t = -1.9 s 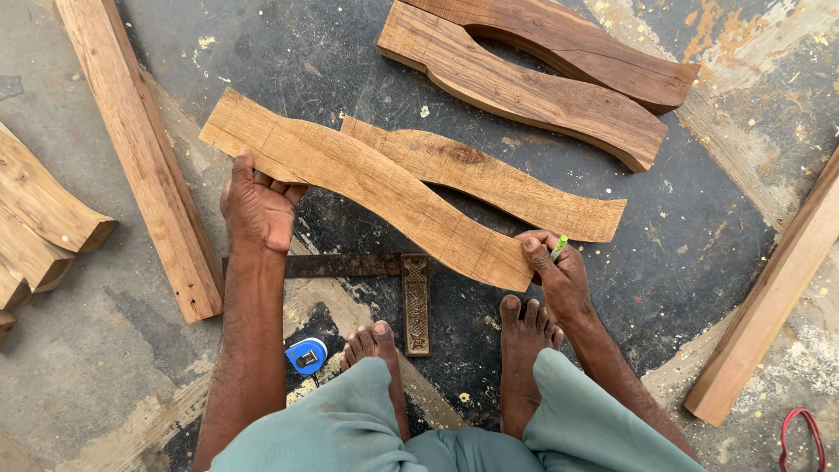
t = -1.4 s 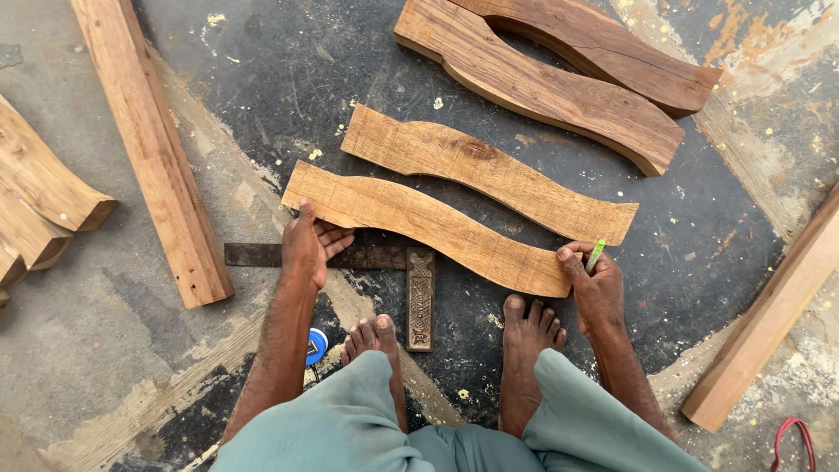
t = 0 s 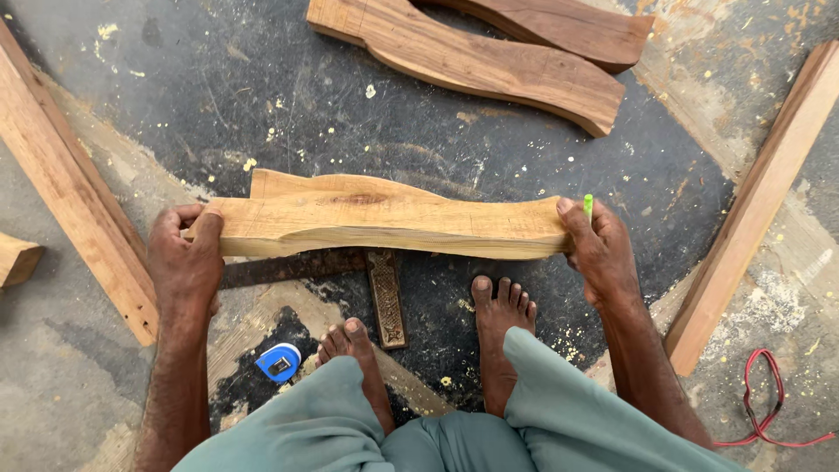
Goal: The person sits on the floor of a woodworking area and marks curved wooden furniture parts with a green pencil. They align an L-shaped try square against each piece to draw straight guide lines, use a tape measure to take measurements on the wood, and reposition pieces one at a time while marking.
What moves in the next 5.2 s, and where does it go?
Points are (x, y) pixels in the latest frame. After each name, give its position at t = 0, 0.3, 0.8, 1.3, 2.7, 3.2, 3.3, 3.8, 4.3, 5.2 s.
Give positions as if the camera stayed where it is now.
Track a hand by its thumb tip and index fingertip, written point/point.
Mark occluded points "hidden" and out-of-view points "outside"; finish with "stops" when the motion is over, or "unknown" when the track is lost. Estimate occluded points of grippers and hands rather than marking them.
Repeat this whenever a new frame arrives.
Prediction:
curved wooden piece with pale yellow edge: (387, 226) (387, 223) (397, 153) (392, 214) (389, 215) (389, 215) (395, 222) (408, 237) (411, 254) (411, 244)
curved golden-brown wooden piece: (393, 191) (393, 191) (396, 132) (396, 142) stops
L-shaped metal try square: (367, 264) (367, 264) (367, 264) (367, 264) (631, 187) (573, 105) (601, 119) (578, 199) (564, 224) (554, 177)
green pencil: (587, 210) (587, 246) (574, 157) (574, 213) (575, 237) (626, 162) (649, 181) (629, 274) (635, 295) (628, 256)
left hand: (213, 212)/(206, 215) (218, 180)/(218, 199) (218, 163)/(234, 163) (240, 223)/(237, 210) (437, 257)/(430, 260) (418, 248)/(398, 180) (391, 230)/(391, 208) (505, 282)/(502, 196) (512, 280)/(528, 210) (513, 231)/(526, 201)
right hand: (566, 206)/(561, 218) (569, 243)/(563, 251) (530, 165)/(553, 144) (539, 214)/(550, 190) (505, 214)/(492, 200) (558, 168)/(546, 158) (592, 180)/(576, 190) (591, 260)/(560, 278) (598, 274)/(602, 305) (575, 241)/(578, 234)

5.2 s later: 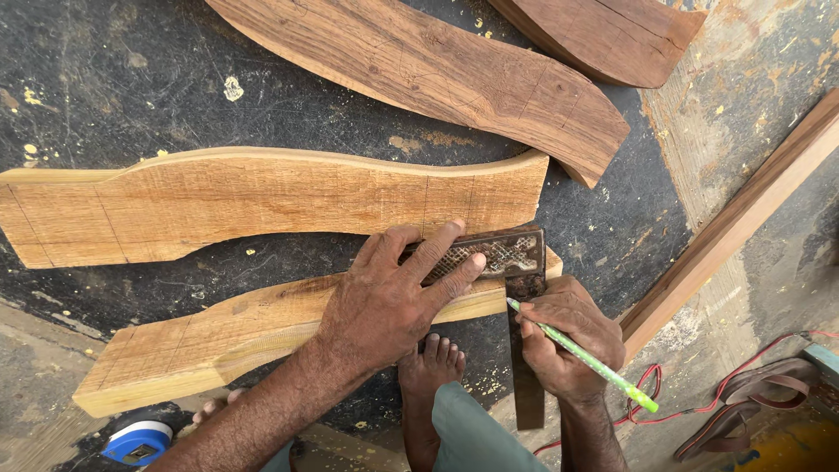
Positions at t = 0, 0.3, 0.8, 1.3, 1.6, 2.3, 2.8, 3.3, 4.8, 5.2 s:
curved wooden piece with pale yellow edge: (319, 317) (319, 320) (318, 320) (319, 317) (320, 313) (320, 312) (321, 295) (321, 290) stops
L-shaped metal try square: (522, 267) (521, 267) (520, 267) (522, 264) (524, 262) (522, 261) (511, 251) stops
green pencil: (582, 354) (579, 354) (575, 352) (538, 370) (530, 361) (575, 344) (549, 347) (550, 343) (522, 332) (518, 346)
left hand: (454, 294)/(477, 260) (452, 295)/(474, 261) (452, 295)/(473, 260) (451, 294)/(478, 259) (447, 294)/(478, 256) (443, 285)/(477, 247) (431, 299)/(477, 244) (432, 295)/(468, 241) stops
right hand: (525, 315)/(530, 307) (524, 309)/(524, 301) (518, 309)/(521, 301) (489, 333)/(490, 317) (474, 321)/(479, 313) (554, 309)/(564, 290) (523, 312)/(534, 295) (524, 310)/(532, 292) (503, 299)/(515, 281) (500, 311)/(511, 293)

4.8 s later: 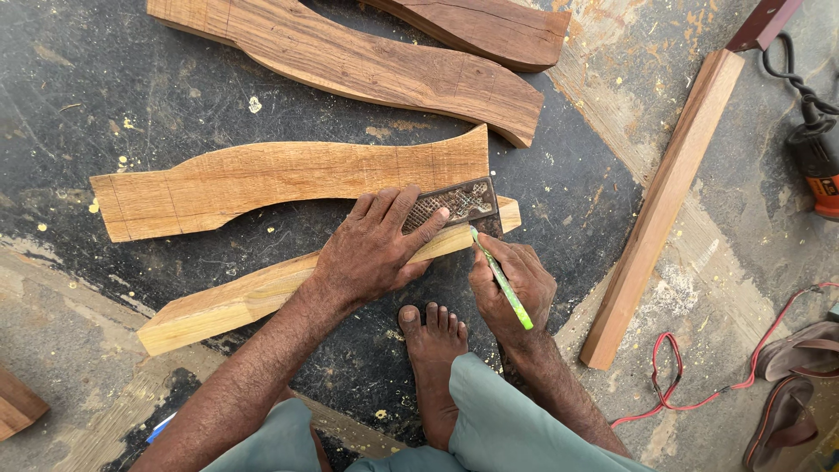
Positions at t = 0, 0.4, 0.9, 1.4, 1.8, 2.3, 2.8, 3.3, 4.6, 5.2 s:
curved wooden piece with pale yellow edge: (328, 273) (328, 272) (329, 272) (343, 265) (366, 261) (366, 264) (366, 264) (366, 263) (370, 261) (334, 234)
L-shaped metal try square: (480, 214) (480, 214) (481, 214) (465, 216) (479, 212) (467, 217) (467, 216) (469, 217) (475, 212) (469, 290)
green pencil: (502, 279) (502, 295) (549, 311) (524, 294) (538, 292) (523, 299) (524, 297) (522, 307) (525, 294) (526, 349)
left hand: (424, 271)/(443, 211) (427, 271)/(443, 213) (427, 270)/(443, 211) (427, 268)/(429, 214) (443, 261)/(440, 209) (436, 270)/(429, 219) (436, 269)/(431, 218) (438, 267)/(431, 216) (422, 280)/(425, 204) (237, 288)/(228, 245)
right hand: (480, 254)/(485, 235) (481, 267)/(486, 249) (528, 275)/(531, 259) (494, 274)/(500, 255) (506, 268)/(510, 251) (494, 276)/(498, 259) (497, 275)/(501, 258) (504, 277)/(506, 266) (496, 272)/(495, 260) (500, 334)/(498, 329)

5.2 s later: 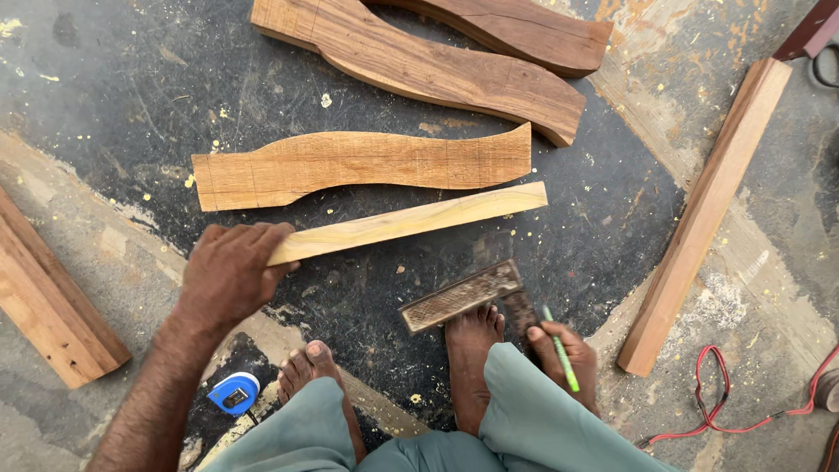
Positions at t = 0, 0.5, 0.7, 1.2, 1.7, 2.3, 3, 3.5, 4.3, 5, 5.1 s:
curved wooden piece with pale yellow edge: (380, 227) (371, 214) (367, 214) (368, 212) (371, 212) (371, 211) (372, 209) (371, 209) (372, 207) (493, 195) (498, 193)
L-shaped metal try square: (505, 291) (465, 287) (465, 287) (465, 287) (465, 287) (465, 287) (465, 287) (465, 287) (465, 287) (543, 268) (549, 240)
green pencil: (561, 351) (552, 250) (533, 231) (526, 224) (521, 222) (522, 222) (487, 229) (487, 228) (535, 275) (584, 318) (590, 304)
left hand: (292, 269)/(287, 231) (266, 242)/(255, 197) (264, 242)/(254, 197) (260, 242)/(255, 191) (260, 236)/(252, 187) (260, 237)/(252, 186) (264, 234)/(256, 183) (264, 233)/(257, 183) (267, 232)/(260, 184) (377, 277)/(342, 196) (362, 273)/(312, 185)
right hand: (535, 334)/(533, 331) (524, 236)/(520, 224) (500, 216)/(490, 203) (490, 201)/(486, 196) (485, 199)/(485, 194) (487, 198)/(486, 194) (455, 207)/(455, 198) (454, 207)/(454, 199) (511, 249)/(513, 234) (547, 303)/(570, 288) (549, 285)/(573, 273)

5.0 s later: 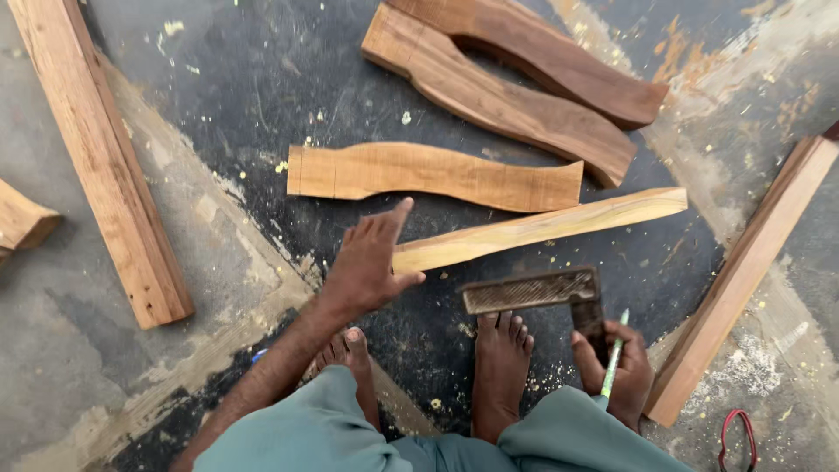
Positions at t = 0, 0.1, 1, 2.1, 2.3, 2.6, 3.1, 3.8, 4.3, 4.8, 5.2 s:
curved wooden piece with pale yellow edge: (537, 227) (543, 226) (549, 249) (556, 257) (554, 257) (560, 253) (563, 251) (562, 253) (597, 227) (596, 238) (594, 230)
L-shaped metal try square: (579, 300) (590, 272) (475, 201) (475, 204) (475, 203) (471, 199) (469, 196) (471, 199) (520, 213) (518, 258) (501, 261)
green pencil: (613, 359) (622, 344) (537, 313) (511, 304) (509, 301) (484, 308) (474, 303) (560, 294) (609, 324) (587, 372) (564, 365)
left hand: (420, 284)/(402, 205) (411, 275)/(382, 190) (433, 318)/(437, 218) (428, 318)/(439, 227) (430, 317)/(441, 227) (434, 315)/(445, 224) (438, 314)/(447, 222) (434, 311)/(445, 223) (480, 298)/(473, 224) (467, 324)/(483, 257) (468, 310)/(470, 258)
right hand: (577, 338)/(602, 328) (583, 319)/(607, 312) (518, 293)/(509, 271) (469, 288)/(470, 277) (468, 284)/(471, 274) (443, 297)/(443, 289) (438, 290)/(439, 277) (536, 258)/(534, 246) (570, 296)/(581, 284) (549, 340)/(564, 330) (530, 339)/(546, 327)

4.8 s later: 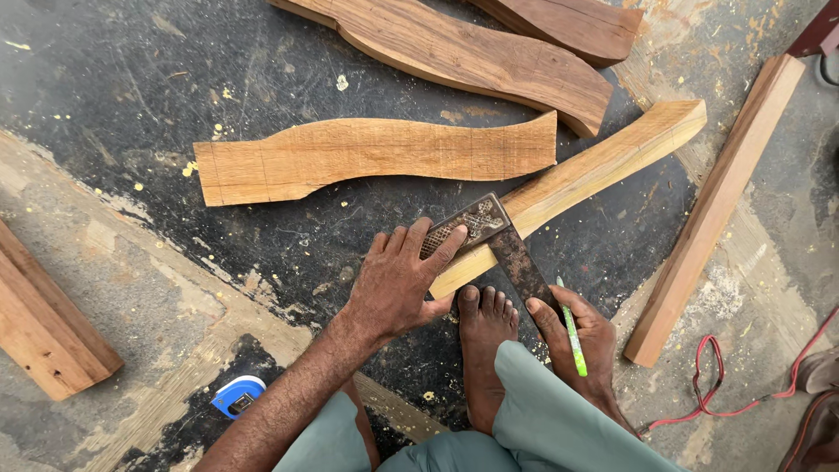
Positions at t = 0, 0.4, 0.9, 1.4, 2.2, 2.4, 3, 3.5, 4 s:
L-shaped metal try square: (496, 229) (475, 234) stops
green pencil: (573, 330) (549, 326) (546, 324) (547, 324) (546, 325) (546, 326) (548, 329) (554, 319) (508, 300)
left hand: (448, 303)/(456, 231) (446, 290)/(441, 234) stops
right hand: (532, 305)/(545, 290) (512, 306)/(525, 288) (509, 305)/(512, 288) (510, 305)/(515, 289) (509, 304)/(515, 290) (509, 307)/(515, 291) (509, 308)/(514, 295) (531, 297)/(536, 279) (485, 281)/(483, 263)

